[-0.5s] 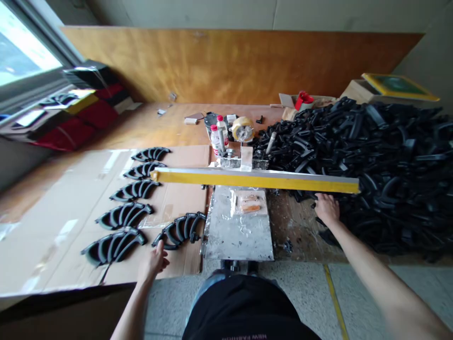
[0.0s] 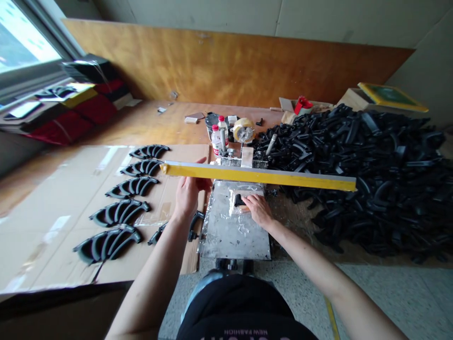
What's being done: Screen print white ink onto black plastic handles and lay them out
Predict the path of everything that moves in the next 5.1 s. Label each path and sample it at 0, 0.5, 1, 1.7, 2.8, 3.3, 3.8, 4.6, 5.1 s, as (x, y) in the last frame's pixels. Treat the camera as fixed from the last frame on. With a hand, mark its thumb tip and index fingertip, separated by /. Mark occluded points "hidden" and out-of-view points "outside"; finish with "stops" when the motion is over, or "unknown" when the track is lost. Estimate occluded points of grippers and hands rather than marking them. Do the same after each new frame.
yellow-edged printing screen frame: (253, 175) (244, 216) (241, 220) (254, 192) (242, 219) (250, 205) (246, 214) (239, 219) (240, 220)
small wooden squeegee: (247, 157) (247, 157) (245, 172) (239, 166) (239, 166) (239, 166) (239, 166) (241, 190) (241, 205)
left hand: (194, 168)/(208, 170) (200, 199)/(209, 201) (212, 215)/(209, 207) (198, 170)/(209, 175) (208, 205)/(212, 207) (203, 182)/(210, 186) (204, 196)/(210, 198) (212, 213)/(211, 208) (212, 214)/(211, 209)
right hand: (246, 206)/(241, 199) (278, 185)/(275, 182) (244, 174)/(242, 166) unknown

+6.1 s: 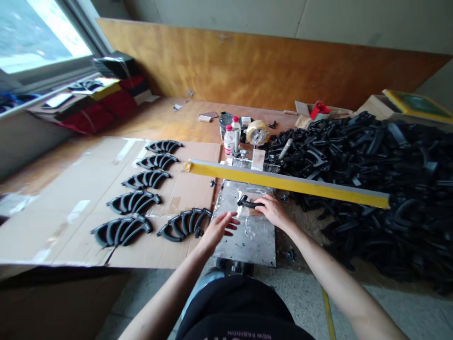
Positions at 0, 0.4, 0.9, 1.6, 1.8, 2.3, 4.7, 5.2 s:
curved black plastic handle: (246, 202) (171, 245) (160, 245) hidden hidden hidden hidden hidden
nested bunch of black handles: (186, 224) (178, 225) (173, 222) (174, 220) (175, 219) (173, 219) (199, 149) (199, 149)
left hand: (230, 208)/(236, 210) (169, 240)/(178, 249) (161, 243)/(164, 252) (177, 230)/(175, 225) stops
right hand: (255, 209)/(252, 207) (190, 236)/(194, 229) (185, 225)/(191, 220) (192, 218)/(194, 215) (193, 215)/(194, 217) (190, 220)/(189, 218) (302, 219)/(300, 213) (315, 220)/(322, 219)

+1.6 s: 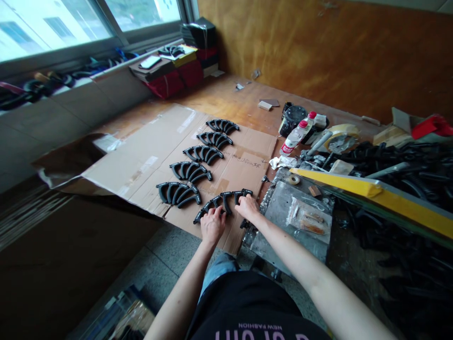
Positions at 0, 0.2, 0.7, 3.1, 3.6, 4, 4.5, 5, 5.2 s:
yellow-edged printing screen frame: (372, 194) (372, 194) (372, 194) (372, 194) (372, 194) (372, 194) (372, 194) (372, 194) (341, 206)
nested bunch of black handles: (224, 203) (224, 202) (224, 201) (254, 137) stops
curved black plastic handle: hidden hidden hidden hidden (386, 264) (390, 259) (310, 217) (305, 215) (303, 214)
right hand: (238, 206)/(238, 204) (239, 204)/(238, 205) (237, 208)/(235, 205) (376, 263)/(372, 254) (378, 264)/(386, 267) (386, 267)/(397, 256) (317, 226)/(312, 220) (294, 224)/(293, 209) (307, 215)/(310, 206)

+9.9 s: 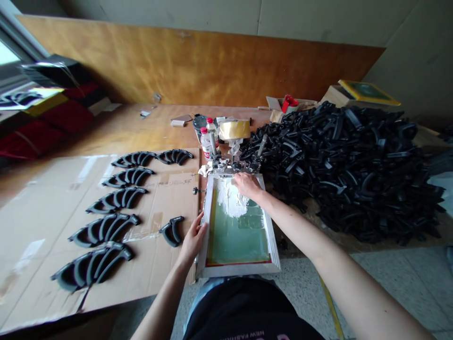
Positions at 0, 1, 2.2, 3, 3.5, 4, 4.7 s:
yellow-edged printing screen frame: (238, 224) (238, 223) (251, 181) (241, 196) (238, 222) (239, 224) (242, 206)
small wooden squeegee: (237, 180) (238, 164) (238, 164) (238, 164) (238, 176) (237, 198) (235, 163)
left hand: (208, 223)/(203, 214) (193, 206)/(200, 204) unknown
right hand: (237, 184)/(235, 182) (257, 164)/(256, 155) (279, 201)/(279, 199) unknown

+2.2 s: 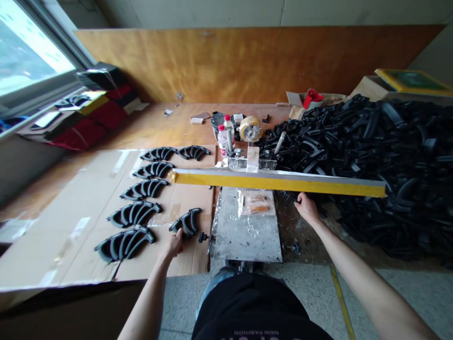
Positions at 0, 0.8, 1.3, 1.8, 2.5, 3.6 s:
yellow-edged printing screen frame: (265, 180) (254, 195) (250, 220) (251, 222) (256, 204) (270, 182)
small wooden squeegee: (253, 158) (253, 158) (253, 174) (251, 196) (251, 161) (251, 161)
curved black plastic handle: (294, 198) hidden hidden hidden hidden (170, 232)

